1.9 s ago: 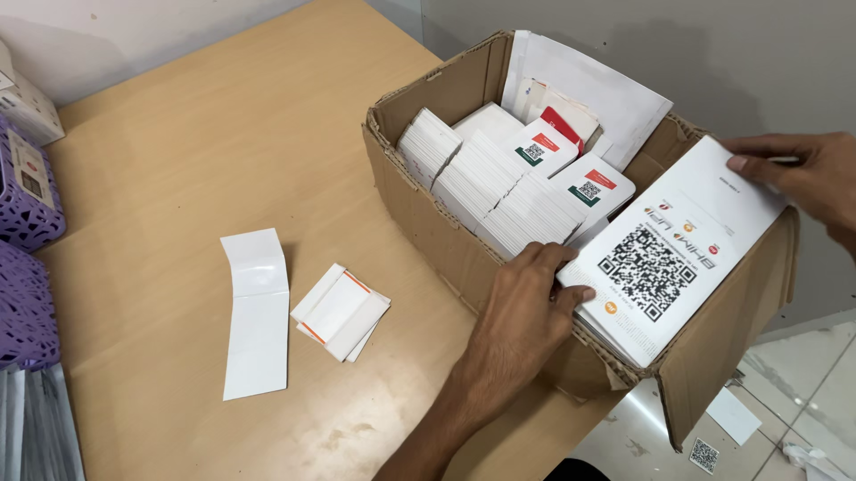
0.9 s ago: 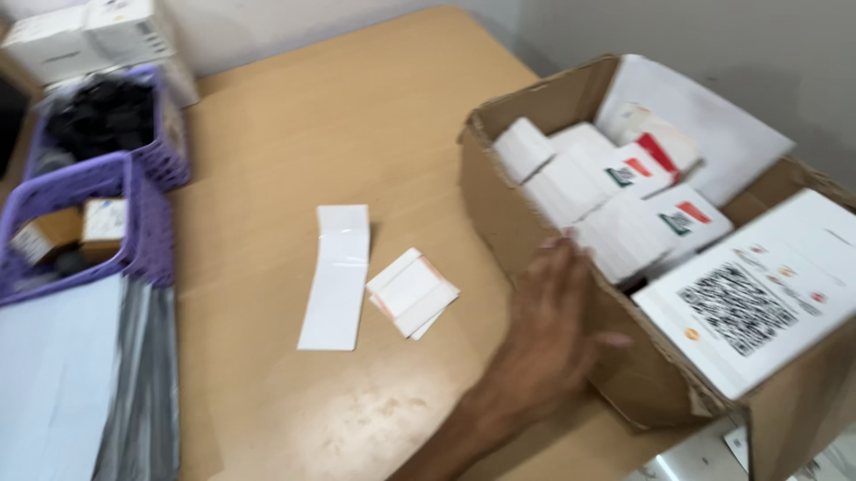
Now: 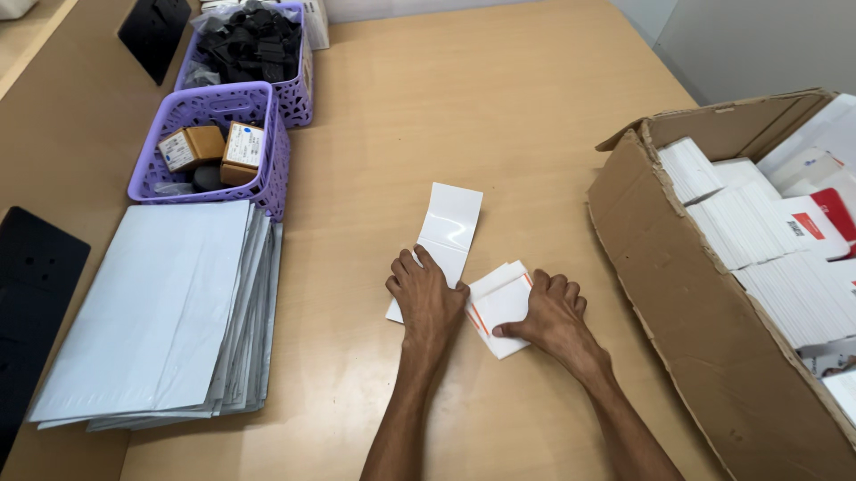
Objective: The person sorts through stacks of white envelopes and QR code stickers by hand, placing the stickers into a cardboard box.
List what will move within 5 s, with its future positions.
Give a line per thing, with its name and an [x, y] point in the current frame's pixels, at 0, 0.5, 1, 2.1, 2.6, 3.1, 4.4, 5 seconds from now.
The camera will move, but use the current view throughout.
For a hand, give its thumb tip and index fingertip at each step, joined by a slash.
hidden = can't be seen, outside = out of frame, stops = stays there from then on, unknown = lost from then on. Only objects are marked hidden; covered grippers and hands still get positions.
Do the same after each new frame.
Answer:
long white creased strip: [443, 249] [440, 257] [439, 259] [443, 262] [456, 252] outside [605, 272] [605, 272]
small stack of white cards with orange stripes: [502, 307] [495, 315] [498, 317] [735, 429] outside [474, 235] stops
open cardboard box of stickers: [756, 281] [756, 281] [756, 281] [756, 281] [756, 281] [756, 281] [628, 346] [551, 361]
left hand: [458, 287]/[414, 250] [457, 284]/[406, 256] [458, 287]/[406, 258] [462, 294]/[411, 259] [475, 288]/[422, 250] outside [488, 458]/[484, 449] [526, 433]/[513, 419]
right hand: [497, 337]/[539, 281] [497, 349]/[524, 281] [506, 354]/[533, 302] [820, 465]/[824, 429] outside [849, 425]/[852, 375] outside/[633, 476] outside

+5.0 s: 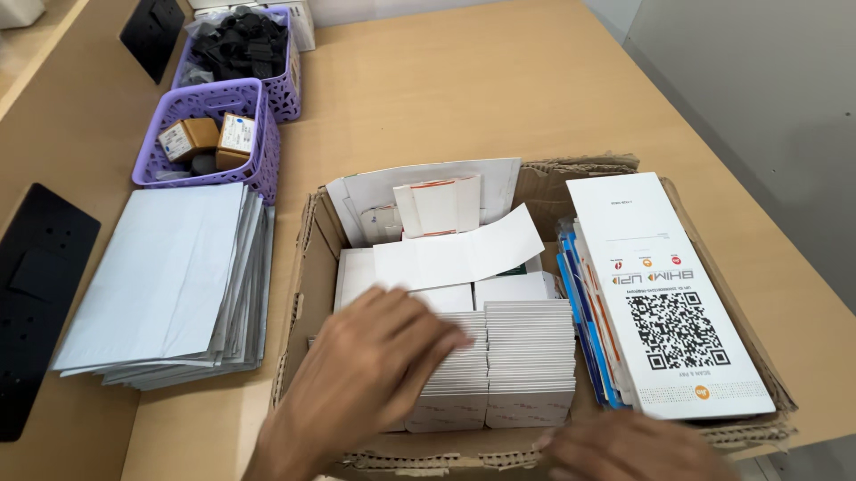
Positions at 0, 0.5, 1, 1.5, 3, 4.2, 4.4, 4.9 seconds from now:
long white creased strip: [459, 257] [458, 256] [453, 258] [454, 255] [448, 251] [421, 207] [433, 200] [471, 153]
left hand: [453, 348]/[446, 340] [448, 273]/[435, 257] [420, 276]/[426, 258] [419, 270]/[422, 263] [421, 250]/[433, 215] [443, 212]/[425, 211] [402, 202]/[429, 184] [444, 184]/[451, 169]
right hand: [552, 473]/[552, 441] [590, 271]/[601, 234] [580, 267]/[590, 219] [601, 313]/[625, 225] [592, 315]/[586, 274] [506, 211]/[483, 192] [496, 192]/[481, 167] [513, 135]/[535, 75]

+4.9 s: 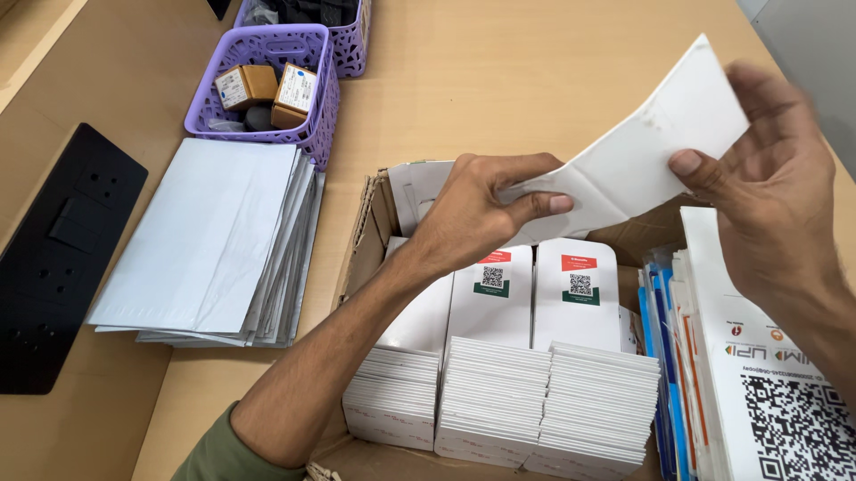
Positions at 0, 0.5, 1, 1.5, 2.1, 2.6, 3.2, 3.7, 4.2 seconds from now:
long white creased strip: [609, 174] [615, 183] [603, 202] [587, 170] [497, 245] [500, 268] [500, 268] [473, 285] [523, 215]
small stack of white cards with orange stripes: [533, 203] [533, 203] [533, 203] [533, 203] [533, 203] [536, 210] [514, 232] [500, 261] [525, 221]
left hand: [566, 207]/[574, 188] [589, 210]/[580, 201] [573, 201]/[580, 177] [563, 195]/[546, 188] [526, 264]/[534, 248] [482, 216]/[498, 189] [521, 193]/[480, 205] [502, 204]/[482, 207] [522, 203]/[492, 214]
right hand: [681, 165]/[720, 86] [640, 196]/[659, 134] [628, 202]/[667, 164] [603, 218]/[599, 189] [659, 160]/[639, 141] [591, 235]/[573, 190] [556, 236]/[532, 223] [552, 282]/[508, 262] [599, 231]/[552, 204]

